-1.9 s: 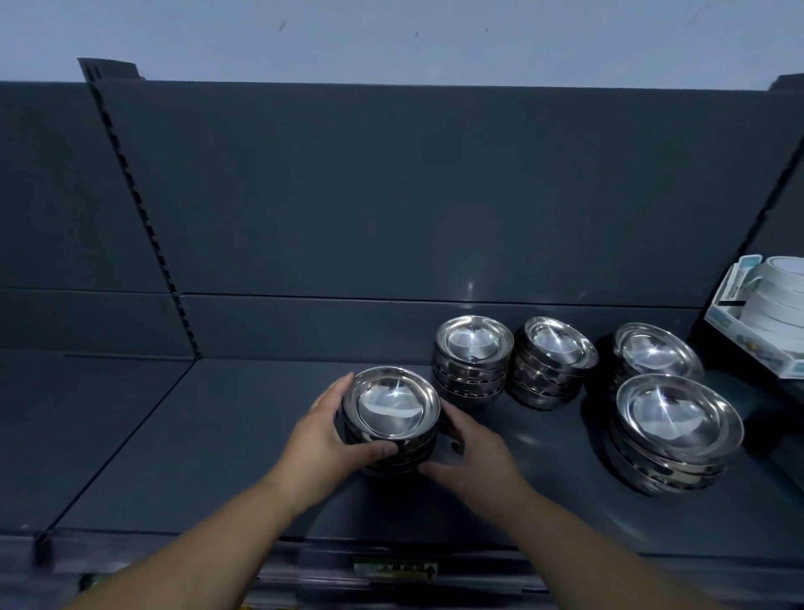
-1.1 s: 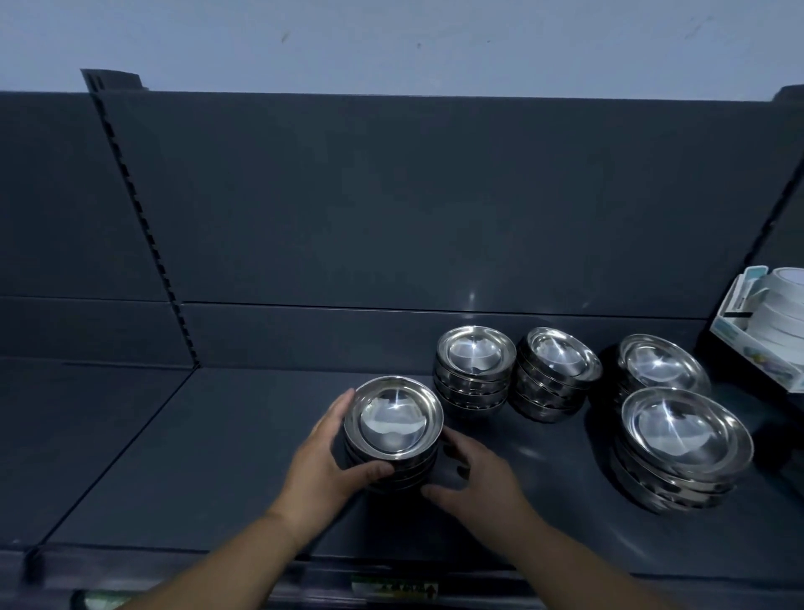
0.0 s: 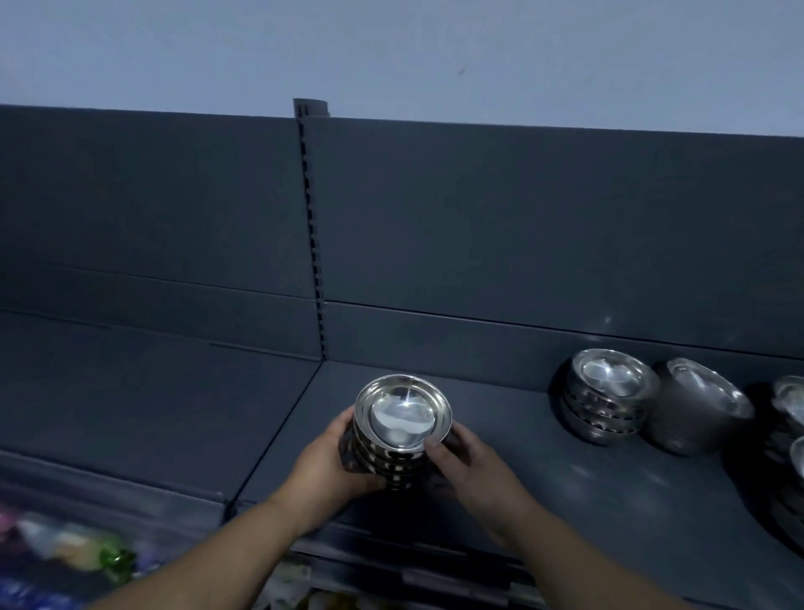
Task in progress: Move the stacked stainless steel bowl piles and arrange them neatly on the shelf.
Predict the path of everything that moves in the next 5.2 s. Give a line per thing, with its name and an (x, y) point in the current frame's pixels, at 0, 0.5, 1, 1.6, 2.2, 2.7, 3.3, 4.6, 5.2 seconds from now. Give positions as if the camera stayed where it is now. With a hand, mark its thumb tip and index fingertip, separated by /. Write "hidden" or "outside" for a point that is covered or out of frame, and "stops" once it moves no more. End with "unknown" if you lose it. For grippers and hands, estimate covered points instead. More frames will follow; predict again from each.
stack of stainless steel bowls: (401, 429) (301, 426) (299, 428) (301, 433) (296, 432) stops
stack of stainless steel bowls: (794, 488) (794, 488) (794, 488) (794, 488) (794, 488) (794, 488) (794, 488) outside (734, 503)
left hand: (388, 492)/(369, 411) (275, 480)/(274, 407) (266, 483)/(269, 401) (273, 485)/(268, 401) (270, 459)/(263, 386) (291, 430)/(272, 364) outside/(616, 559) outside/(786, 463) (782, 600)/(755, 517)
right hand: (424, 441)/(424, 415) (288, 436)/(326, 409) (300, 459)/(327, 425) (294, 488)/(329, 428) (290, 473)/(324, 419) (350, 496)/(394, 449) outside outside outside

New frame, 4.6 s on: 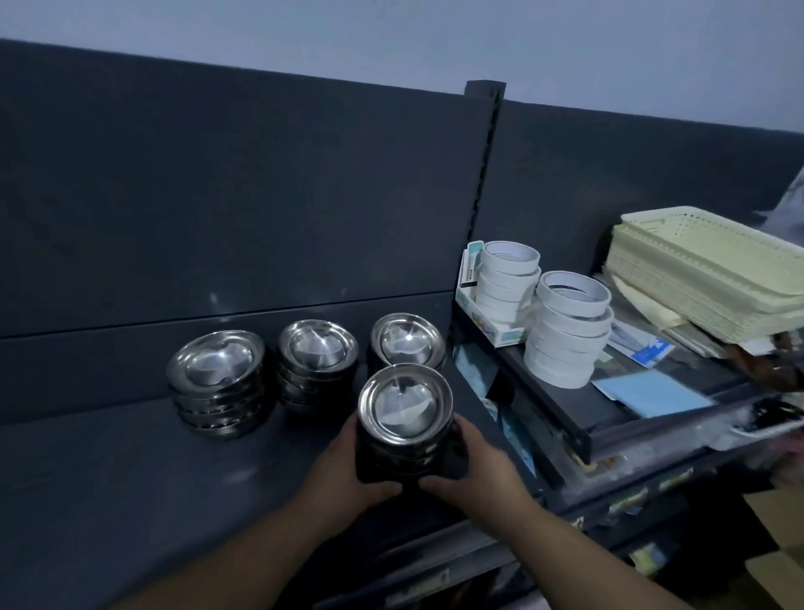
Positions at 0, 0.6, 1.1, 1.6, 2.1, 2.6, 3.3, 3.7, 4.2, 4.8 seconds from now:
stack of stainless steel bowls: (406, 419) (306, 474) outside outside outside outside outside outside outside outside
left hand: (402, 489)/(370, 403) (320, 558)/(280, 494) outside outside outside outside outside outside outside outside
right hand: (420, 481)/(444, 411) (344, 542)/(348, 452) outside/(29, 538) outside outside outside outside outside outside outside

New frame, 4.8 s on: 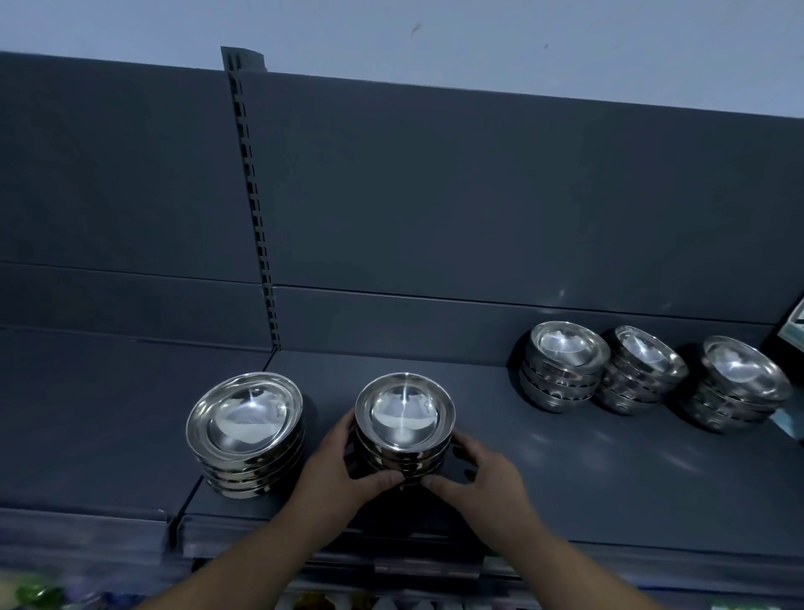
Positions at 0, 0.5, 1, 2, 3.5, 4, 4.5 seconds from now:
stack of stainless steel bowls: (404, 426) (405, 425) (403, 425) (384, 426) stops
stack of stainless steel bowls: (737, 384) (737, 384) (737, 384) (737, 384) (757, 416) (676, 453) (537, 446)
left hand: (399, 482)/(368, 407) (400, 478)/(366, 398) (395, 489)/(355, 420) outside/(747, 567) (772, 486)/(706, 420) (692, 530)/(634, 471) (532, 517)/(494, 455)
right hand: (421, 482)/(441, 423) (417, 482)/(441, 423) (428, 499)/(449, 436) outside (776, 475)/(765, 421) (721, 510)/(689, 447) (573, 515)/(569, 455)

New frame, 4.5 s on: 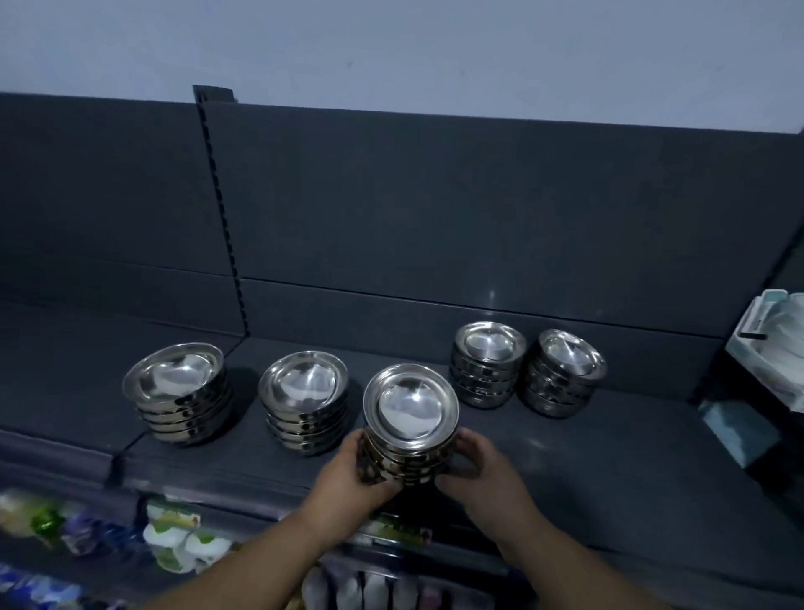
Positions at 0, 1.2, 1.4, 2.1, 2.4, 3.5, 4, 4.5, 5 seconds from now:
stack of stainless steel bowls: (410, 423) (407, 413) (408, 411) (411, 413) (413, 413) (422, 408) (421, 409) stops
left hand: (399, 487)/(380, 431) (409, 470)/(381, 397) (412, 469)/(383, 390) (410, 470)/(358, 388) (413, 462)/(385, 406) (422, 439)/(387, 368) (420, 443)/(381, 372) (409, 463)/(384, 390) (416, 516)/(392, 481)
right hand: (434, 488)/(443, 436) (420, 467)/(450, 411) (420, 462)/(457, 398) (432, 470)/(453, 405) (436, 468)/(448, 413) (441, 457)/(455, 399) (436, 458)/(457, 402) (438, 477)/(462, 414) (494, 498)/(521, 455)

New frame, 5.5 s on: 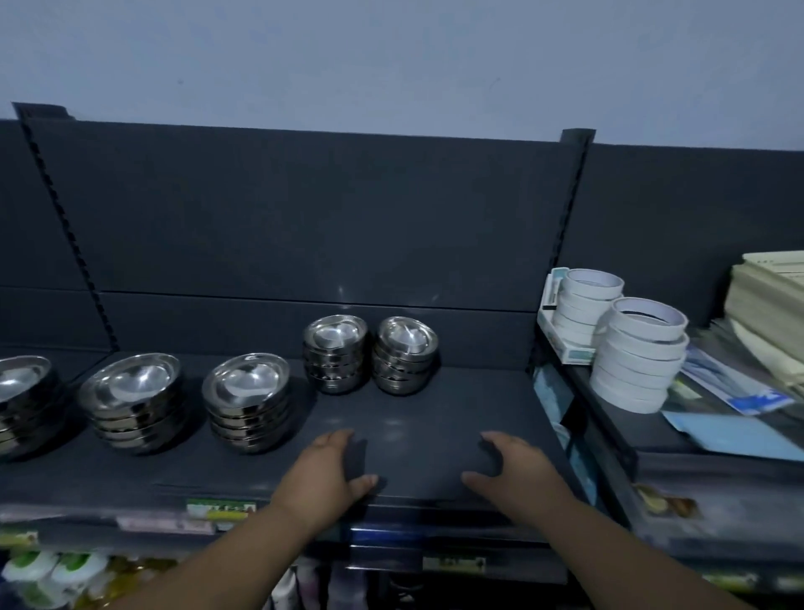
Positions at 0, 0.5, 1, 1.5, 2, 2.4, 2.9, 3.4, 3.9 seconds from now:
stack of stainless steel bowls: (404, 355) (404, 355) (411, 347) (456, 376) (505, 405) stops
left hand: (379, 473)/(352, 423) (402, 419)/(379, 383) (413, 404)/(391, 372) (445, 442)/(431, 403) (490, 456)/(460, 383) (491, 442)/(466, 383) (497, 449)/(477, 388) (500, 443)/(476, 386) (494, 442)/(469, 380)
right hand: (459, 470)/(481, 425) (459, 418)/(476, 385) (429, 390)/(439, 356) (469, 425)/(480, 391) (512, 455)/(539, 403) (509, 448)/(534, 399) (515, 452)/(539, 392) (514, 450)/(535, 390) (514, 455)/(536, 397)

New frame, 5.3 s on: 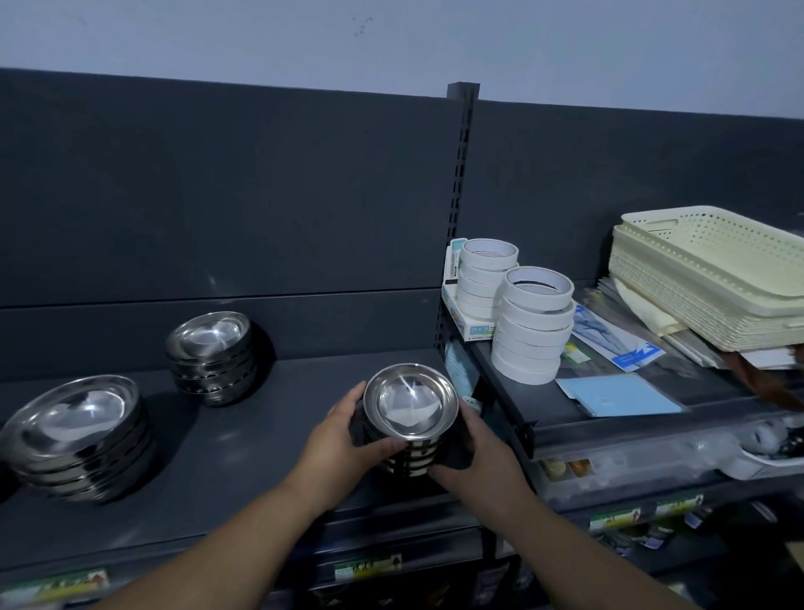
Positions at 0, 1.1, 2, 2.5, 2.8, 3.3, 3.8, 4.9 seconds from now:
stack of stainless steel bowls: (211, 357) (211, 357) (208, 348) (219, 345) (256, 355) (263, 419) stops
left hand: (400, 450)/(367, 382) (262, 501)/(221, 433) (176, 349)/(185, 323) (200, 359)/(218, 337) (239, 380)/(256, 353) (265, 450)/(260, 404) (254, 487)/(222, 414) (253, 478)/(213, 401)
right hand: (420, 470)/(440, 393) (314, 519)/(331, 453) (220, 378)/(259, 322) (230, 389)/(257, 331) (254, 402)/(285, 344) (275, 471)/(294, 388) (277, 479)/(299, 401) (269, 474)/(302, 398)

